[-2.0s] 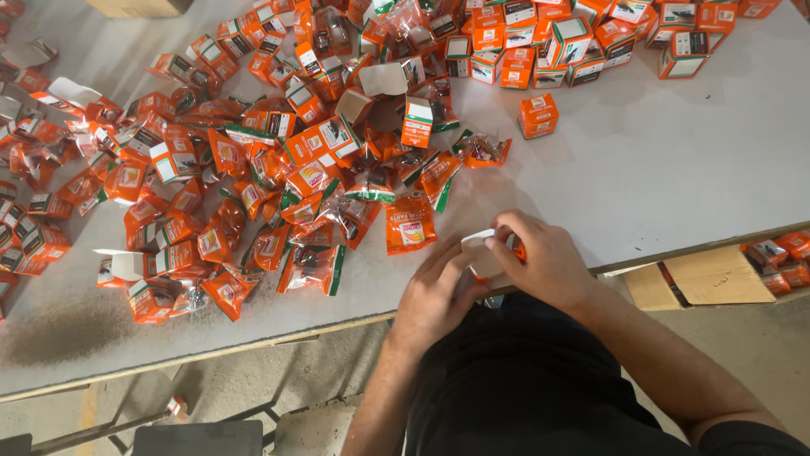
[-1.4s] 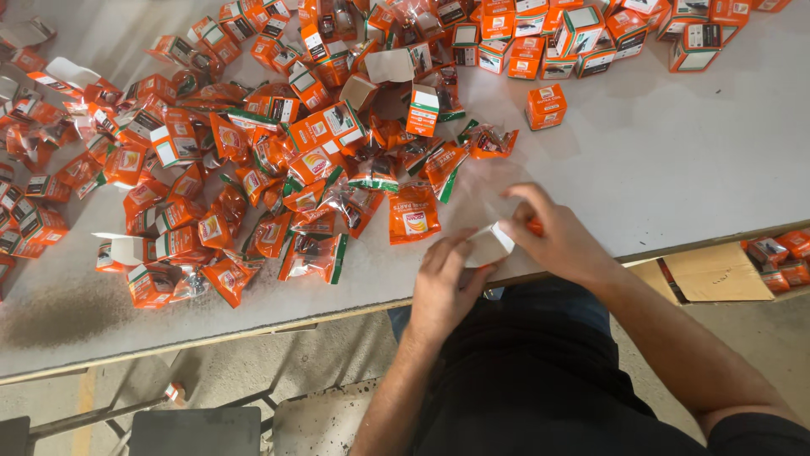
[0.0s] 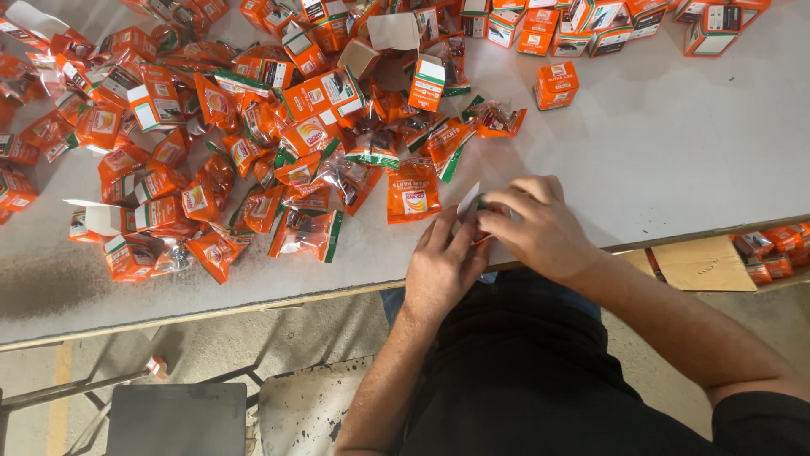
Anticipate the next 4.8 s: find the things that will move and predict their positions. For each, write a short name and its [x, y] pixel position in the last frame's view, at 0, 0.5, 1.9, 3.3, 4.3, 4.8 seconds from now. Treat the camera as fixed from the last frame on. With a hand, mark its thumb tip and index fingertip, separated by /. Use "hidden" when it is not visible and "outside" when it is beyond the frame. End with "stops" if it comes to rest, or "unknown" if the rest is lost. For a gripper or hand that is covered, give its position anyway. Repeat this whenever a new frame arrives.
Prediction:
small orange carton: [427, 84] [427, 84] [422, 71] [477, 221] stops
orange and green parts packet: hidden hidden [534, 201] [482, 228] [479, 220] [475, 220]
left hand: [485, 247]/[474, 214] [481, 250]/[468, 225] [441, 88]/[431, 38] [486, 248]/[471, 207] [485, 246]/[487, 222] [477, 246]/[484, 223]
right hand: [490, 229]/[483, 218] [488, 238]/[477, 213] [532, 185]/[527, 191] [511, 244]/[490, 217] [498, 227]/[489, 212] [498, 243]/[481, 211]

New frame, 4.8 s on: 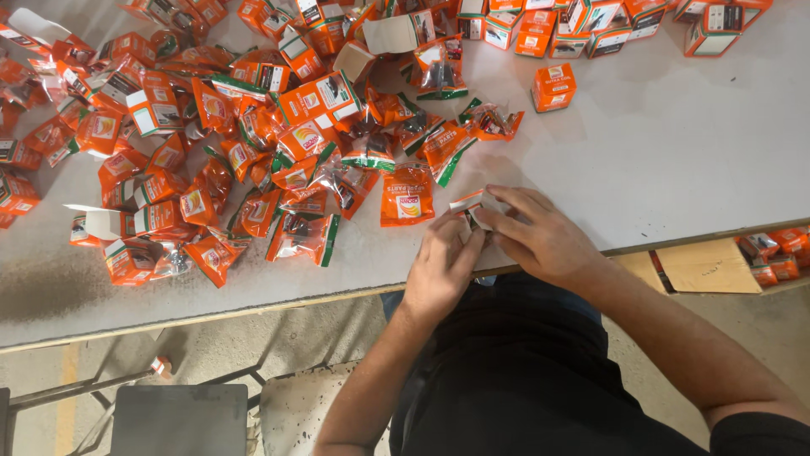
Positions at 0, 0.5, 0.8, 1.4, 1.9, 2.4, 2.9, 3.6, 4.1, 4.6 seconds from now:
small orange carton: [472, 218] [471, 226] [472, 232] [503, 200] [680, 40] stops
small orange carton: [319, 101] [319, 101] [319, 101] [319, 101] [304, 86] [443, 233] [470, 239] [476, 240] [468, 221] [474, 225]
orange and green parts packet: [492, 122] [492, 122] [492, 122] [492, 122] [479, 125] [520, 213] [500, 232] [485, 223] [473, 215] [483, 230]
left hand: [475, 248]/[481, 226] [469, 250]/[457, 241] [474, 250]/[446, 231] [460, 264]/[462, 242] [338, 113]/[333, 59] [441, 255]/[422, 225] [477, 268]/[459, 234] [484, 261]/[463, 243] [482, 246]/[457, 200] [480, 251]/[468, 221]
right hand: [496, 245]/[479, 213] [488, 239]/[469, 210] [480, 248]/[467, 222] [524, 215]/[510, 186] [471, 158]/[470, 133] [515, 211]/[506, 194] [480, 233]/[489, 217] [490, 215]/[500, 214] [492, 244]/[485, 215] [488, 258]/[480, 221]

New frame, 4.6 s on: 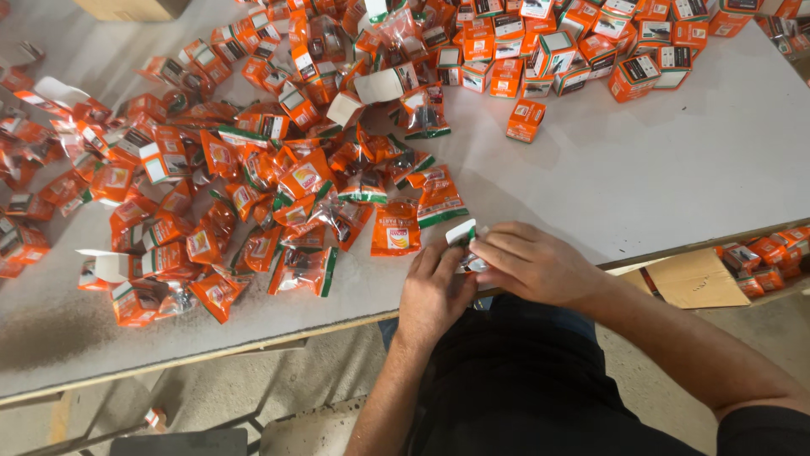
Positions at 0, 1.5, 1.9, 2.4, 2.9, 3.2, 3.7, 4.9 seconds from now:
small orange carton: [466, 251] [472, 252] [466, 255] [483, 238] [541, 133] stops
small orange carton: [346, 110] [346, 110] [346, 110] [346, 110] [332, 105] [411, 204] [476, 269] [472, 242]
orange and green parts packet: [438, 196] [438, 196] [438, 196] [438, 196] [444, 211] [465, 227] [503, 257] [479, 242]
left hand: [474, 276]/[460, 248] [471, 277]/[463, 268] [470, 276]/[447, 257] [461, 282]/[463, 262] [338, 109]/[341, 97] [426, 220]/[408, 200] [488, 300]/[462, 262] [480, 269]/[459, 230]
right hand: [481, 282]/[471, 247] [481, 260]/[482, 233] [478, 271]/[464, 250] [505, 256]/[485, 236] [437, 234]/[436, 210] [502, 257]/[484, 239] [485, 264]/[487, 234] [509, 266]/[485, 244]

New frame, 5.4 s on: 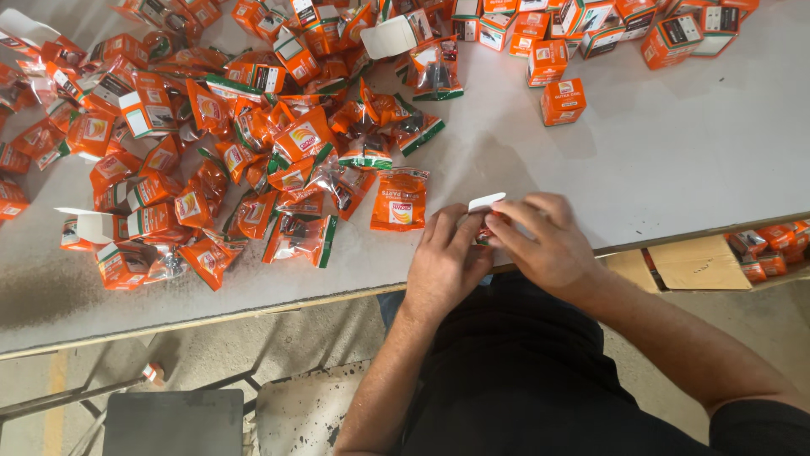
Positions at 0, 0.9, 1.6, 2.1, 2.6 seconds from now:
small orange carton: [485, 227] [483, 225] [481, 231] [482, 227] [528, 106]
left hand: [485, 255]/[479, 213] [484, 252]/[481, 237] [481, 253]/[472, 234] [473, 254]/[475, 236] [398, 48]/[388, 34]
right hand: [494, 240]/[491, 217] [496, 234]/[492, 215] [489, 244]/[483, 226] [506, 247]/[493, 222] [416, 113]/[421, 85]

